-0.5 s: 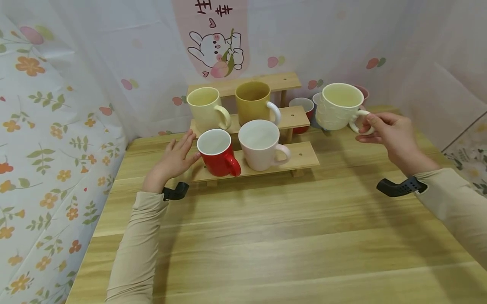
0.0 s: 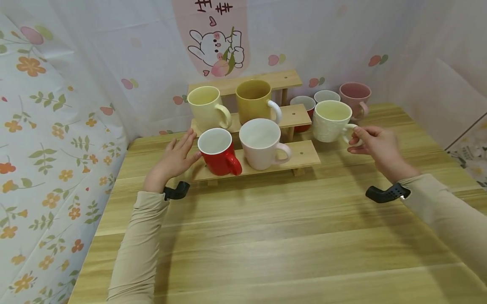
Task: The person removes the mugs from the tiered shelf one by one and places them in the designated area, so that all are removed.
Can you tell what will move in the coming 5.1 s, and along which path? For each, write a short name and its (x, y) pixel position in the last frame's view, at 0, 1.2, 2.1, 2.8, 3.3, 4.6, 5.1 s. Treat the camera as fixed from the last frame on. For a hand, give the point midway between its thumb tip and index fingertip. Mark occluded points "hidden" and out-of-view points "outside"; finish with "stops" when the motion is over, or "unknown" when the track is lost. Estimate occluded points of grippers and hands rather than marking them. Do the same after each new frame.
pale green textured mug: (332, 121) (317, 128) stops
mustard mug with white handle: (253, 100) (253, 100) (253, 100) (253, 100) (253, 100) (259, 100) (286, 100)
right hand: (356, 131) (331, 145) (322, 141) (329, 124) (302, 115) (279, 112) (305, 112)

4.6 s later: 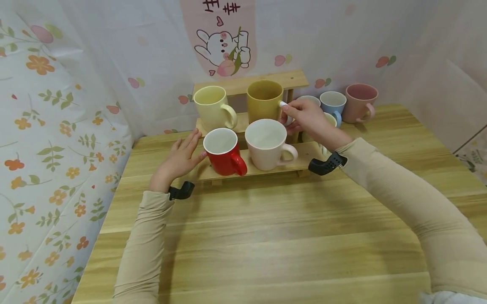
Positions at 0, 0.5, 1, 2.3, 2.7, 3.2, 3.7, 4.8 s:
mustard mug with white handle: (265, 101) (293, 101) (321, 101) (366, 121) (360, 124) (354, 125) (351, 123) (348, 116)
right hand: (285, 113) (312, 113) (340, 112) (378, 130) (370, 133) (359, 135) (351, 135) (365, 131)

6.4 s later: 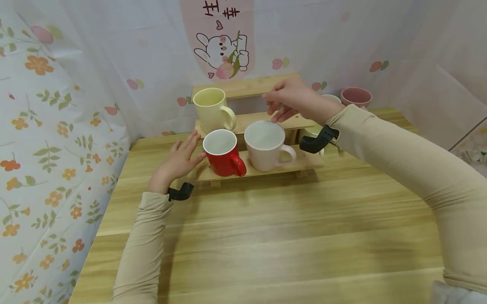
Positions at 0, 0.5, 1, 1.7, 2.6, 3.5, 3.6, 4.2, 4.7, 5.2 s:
pale yellow mug: (211, 108) (211, 108) (211, 109) (212, 107) (245, 93) (300, 97) (306, 96) (351, 92) (388, 99) (398, 109)
right hand: (269, 100) (246, 105) (231, 113) (229, 114) (264, 98) (317, 103) (324, 102) (367, 99) (402, 106) (410, 117)

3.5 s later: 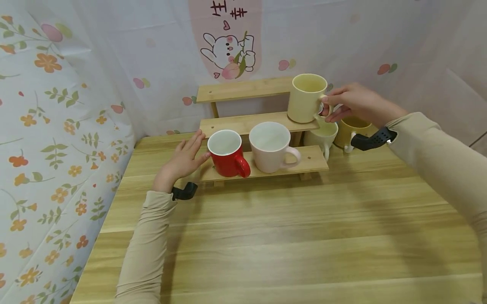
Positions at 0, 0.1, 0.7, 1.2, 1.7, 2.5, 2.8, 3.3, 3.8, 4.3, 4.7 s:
pale yellow mug: (307, 98) (313, 98) (359, 95) (397, 102) (408, 112) (395, 125) (391, 127) stops
right hand: (324, 105) (331, 104) (375, 101) (411, 109) (418, 120) (401, 133) (394, 135) (391, 136) (405, 133) (381, 137) (356, 146)

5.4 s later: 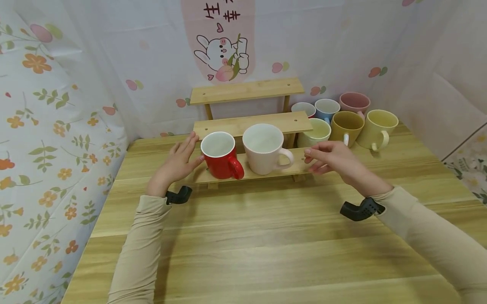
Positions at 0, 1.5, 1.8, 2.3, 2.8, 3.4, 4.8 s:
pale pink mug: (263, 149) (274, 148) (291, 147) (333, 144) (351, 152) (340, 156) (338, 152)
right hand: (308, 153) (296, 157) (316, 158) (359, 158) (371, 165) (353, 170) (362, 161)

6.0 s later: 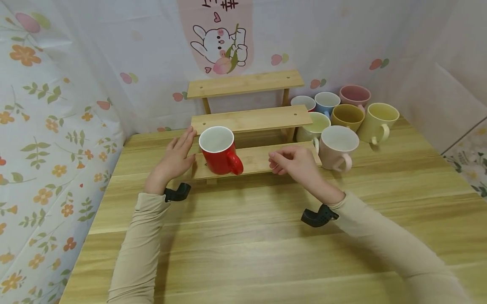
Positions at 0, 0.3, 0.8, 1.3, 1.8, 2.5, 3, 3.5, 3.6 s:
red mug with white interior: (218, 150) (218, 150) (218, 150) (219, 151) (232, 155) (275, 151) (301, 146) (336, 142) (343, 143)
right hand: (272, 157) (254, 157) (236, 166) (239, 169) (253, 173) (294, 172) (319, 167) (353, 167) (362, 167)

